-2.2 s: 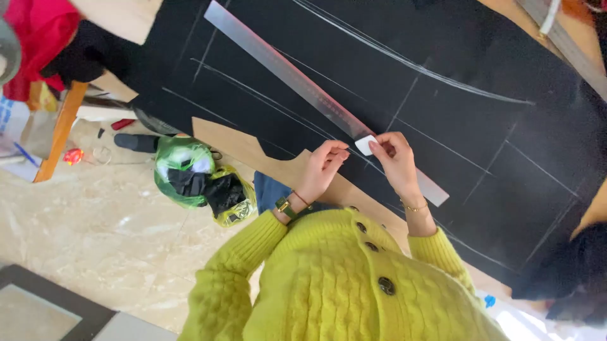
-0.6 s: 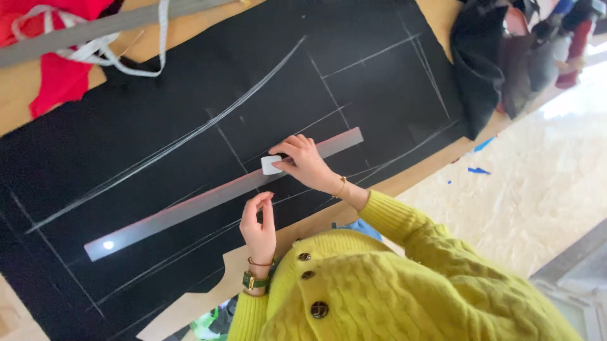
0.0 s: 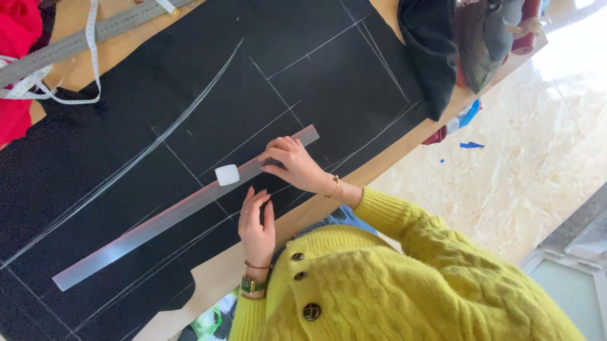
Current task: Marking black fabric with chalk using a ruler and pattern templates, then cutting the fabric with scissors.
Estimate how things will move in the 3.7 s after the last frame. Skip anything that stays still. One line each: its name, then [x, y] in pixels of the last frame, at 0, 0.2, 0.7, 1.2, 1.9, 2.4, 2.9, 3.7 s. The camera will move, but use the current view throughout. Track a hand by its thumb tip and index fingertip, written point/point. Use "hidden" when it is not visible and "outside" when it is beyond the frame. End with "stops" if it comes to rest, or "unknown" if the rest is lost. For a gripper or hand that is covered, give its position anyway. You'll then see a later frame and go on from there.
left hand: [270, 203]/[269, 195] [295, 188]/[282, 168] [302, 185]/[280, 165] [298, 183]/[282, 167] [292, 181]/[278, 168] [286, 193]/[281, 178] [269, 206]/[267, 196] [111, 169]/[65, 167]
right hand: [260, 170]/[260, 161] [285, 143]/[282, 134] [256, 3]/outside outside [247, 21]/outside [251, 161]/[230, 153] [261, 173]/[248, 158] [253, 174]/[246, 161]

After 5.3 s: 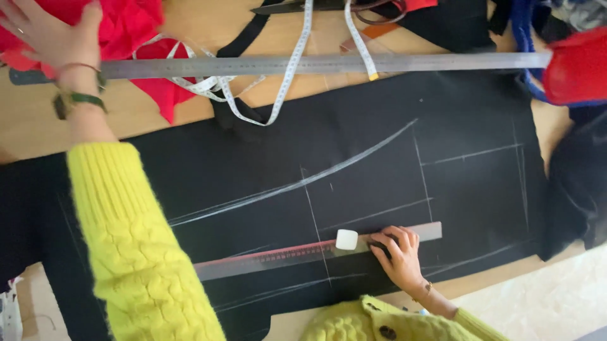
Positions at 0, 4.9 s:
left hand: [97, 7]/outside [312, 59]/[289, 35]

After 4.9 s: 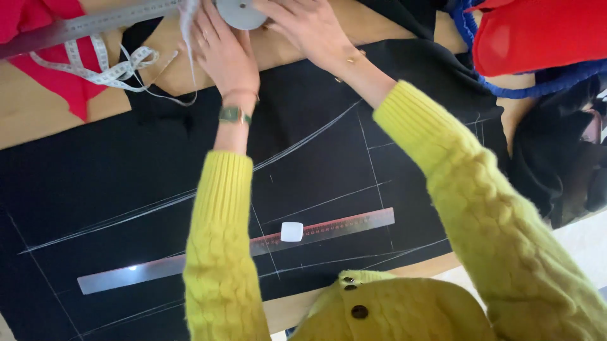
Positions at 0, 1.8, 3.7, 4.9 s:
white French curve template: hidden [253, 25] [424, 97] [431, 112]
left hand: [244, 32]/[208, 4] [356, 118]/[350, 84] [365, 155]/[349, 127] [402, 165]/[391, 132]

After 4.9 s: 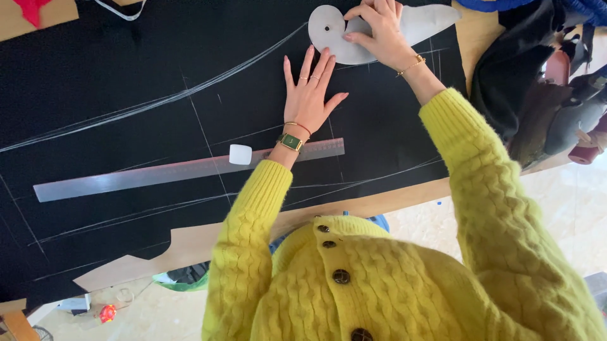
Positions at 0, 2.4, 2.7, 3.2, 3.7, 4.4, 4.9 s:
white tailor's chalk: [240, 154] [240, 154] [240, 154] [240, 154] [240, 154] [289, 152] [328, 150]
white French curve template: [377, 36] [375, 34] [374, 33] [377, 36] [350, 55] [350, 55] [376, 29]
left hand: [347, 92]/[334, 55] [346, 94]/[336, 59] [346, 95]/[336, 58] [348, 93]/[336, 57] [326, 82]/[320, 57] [289, 59]/[287, 52] [380, 76]/[364, 37]
right hand: [342, 35]/[346, 18] outside/[459, 1] outside [449, 3]/outside [320, 127]/[321, 126] [245, 150]/[252, 149] [325, 151]/[327, 147]

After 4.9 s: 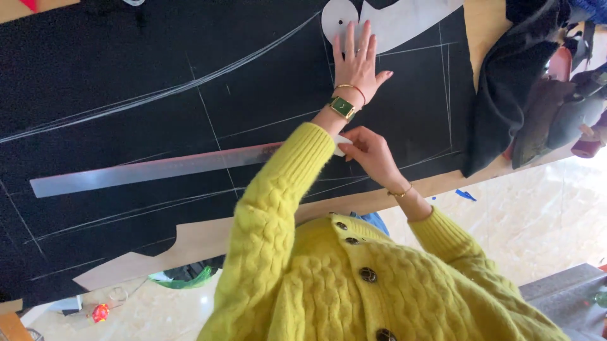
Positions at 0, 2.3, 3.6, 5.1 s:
white tailor's chalk: [340, 145] [401, 58] [398, 9] hidden
clear ruler with red edge: [192, 164] [192, 164] [192, 164] [179, 167]
left hand: [391, 71]/[376, 31] [373, 37]/[371, 25] [269, 155]/[256, 140] [255, 162]/[235, 150]
right hand: [339, 145]/[341, 142] [410, 57]/[396, 57] [394, 17]/[404, 7] unknown

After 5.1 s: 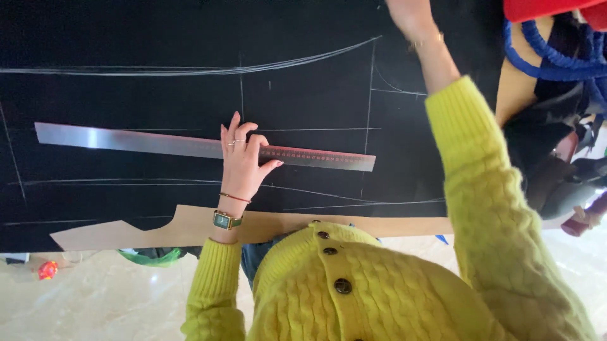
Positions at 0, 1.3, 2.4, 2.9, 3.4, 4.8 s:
white tailor's chalk: hidden [382, 49] [381, 190] [387, 207] [388, 208] [430, 265]
clear ruler with red edge: [205, 148] [209, 143] [239, 144] [283, 171] [340, 171] [454, 175]
left hand: [279, 161]/[266, 146] [365, 75]/[369, 49] [265, 155]/[252, 137] [334, 168]/[325, 163] [374, 167]/[362, 162] [453, 175]/[469, 137]

